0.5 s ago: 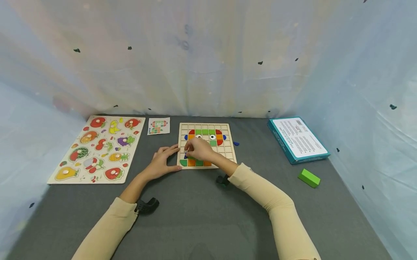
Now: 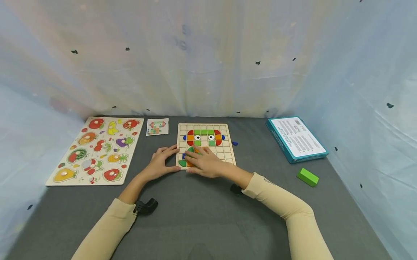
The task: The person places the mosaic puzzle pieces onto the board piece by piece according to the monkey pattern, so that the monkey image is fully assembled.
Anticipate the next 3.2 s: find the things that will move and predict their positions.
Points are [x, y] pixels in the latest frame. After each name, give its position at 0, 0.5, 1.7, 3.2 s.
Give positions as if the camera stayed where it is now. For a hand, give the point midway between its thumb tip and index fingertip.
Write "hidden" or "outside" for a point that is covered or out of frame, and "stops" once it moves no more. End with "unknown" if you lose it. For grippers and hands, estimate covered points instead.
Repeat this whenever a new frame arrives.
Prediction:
blue semicircle mosaic piece: [235, 143] [235, 143] [207, 144] [181, 150]
right hand: [181, 164] [177, 164] [204, 142] [180, 152]

